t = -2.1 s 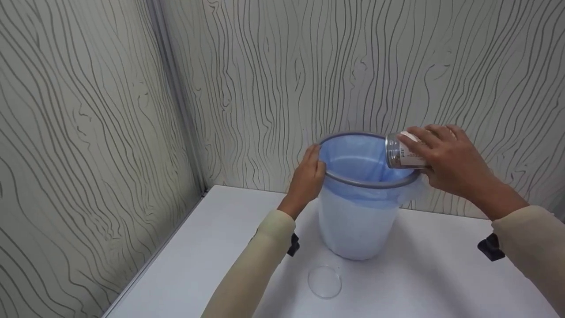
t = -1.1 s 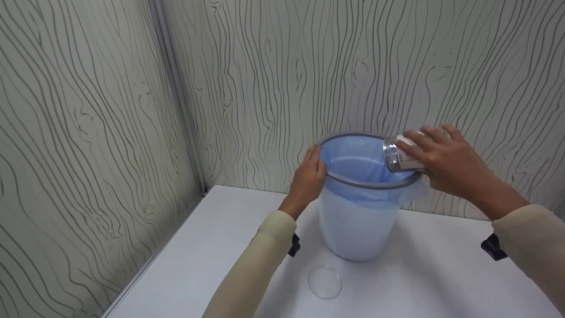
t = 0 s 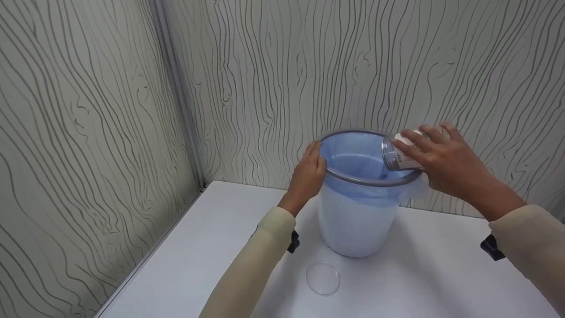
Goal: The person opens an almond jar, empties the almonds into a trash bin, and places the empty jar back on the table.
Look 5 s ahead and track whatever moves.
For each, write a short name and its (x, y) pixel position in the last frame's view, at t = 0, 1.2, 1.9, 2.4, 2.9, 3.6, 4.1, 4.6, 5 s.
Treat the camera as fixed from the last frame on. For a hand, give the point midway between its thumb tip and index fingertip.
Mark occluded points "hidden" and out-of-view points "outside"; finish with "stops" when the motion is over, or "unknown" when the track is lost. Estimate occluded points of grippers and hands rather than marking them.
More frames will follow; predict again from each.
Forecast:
clear almond jar with label: (405, 152) (401, 153) (397, 142) (396, 145) (395, 148) (391, 148) (387, 150) (391, 147) (393, 147)
right hand: (418, 162) (413, 165) (408, 154) (405, 158) (405, 161) (401, 161) stops

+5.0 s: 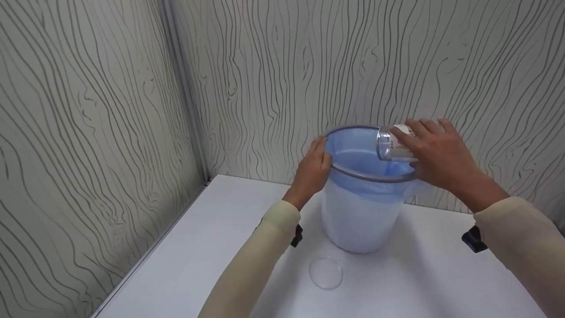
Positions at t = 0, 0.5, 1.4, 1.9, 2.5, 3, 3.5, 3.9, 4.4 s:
clear almond jar with label: (400, 143) (406, 141) (409, 145) (412, 148) (417, 150) (418, 154) (421, 156) (422, 160) (425, 165)
right hand: (406, 158) (413, 151) (421, 154) (424, 158) (430, 161) (431, 165) (433, 168) unknown

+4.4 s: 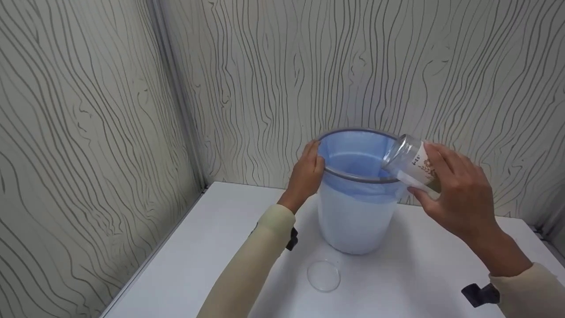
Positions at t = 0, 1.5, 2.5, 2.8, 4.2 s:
clear almond jar with label: (413, 164) (414, 182) (416, 190) (416, 193) (417, 209)
right hand: (425, 176) (423, 197) (422, 202) (423, 203) (426, 220)

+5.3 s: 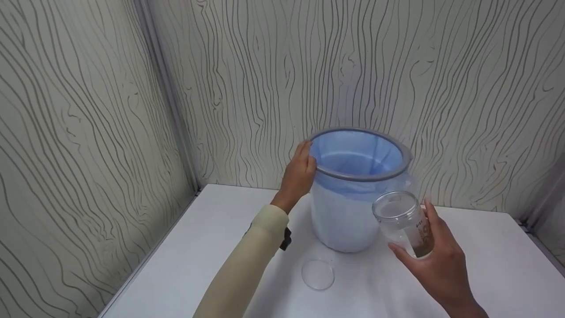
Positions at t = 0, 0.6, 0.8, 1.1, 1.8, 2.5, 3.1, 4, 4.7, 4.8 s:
clear almond jar with label: (404, 224) (402, 231) (401, 235) (397, 239) (397, 246) (395, 258) (395, 265) (385, 272) (381, 278) (380, 279)
right hand: (414, 230) (412, 238) (410, 240) (406, 245) (407, 250) (402, 263) (400, 270) (391, 276) (389, 282) (388, 283)

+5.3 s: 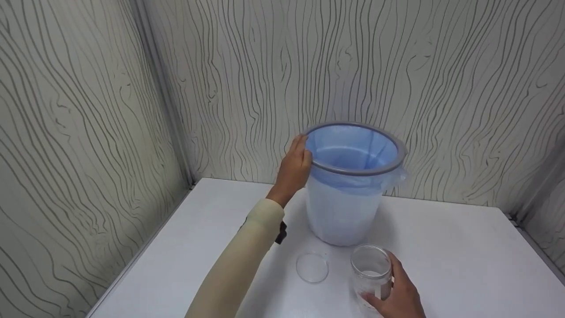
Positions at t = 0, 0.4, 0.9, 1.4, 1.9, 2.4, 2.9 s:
clear almond jar with label: (371, 275) (368, 278) (366, 279) (360, 273) stops
right hand: (379, 279) (376, 282) (379, 283) (378, 281) (373, 276) (372, 269) (381, 254)

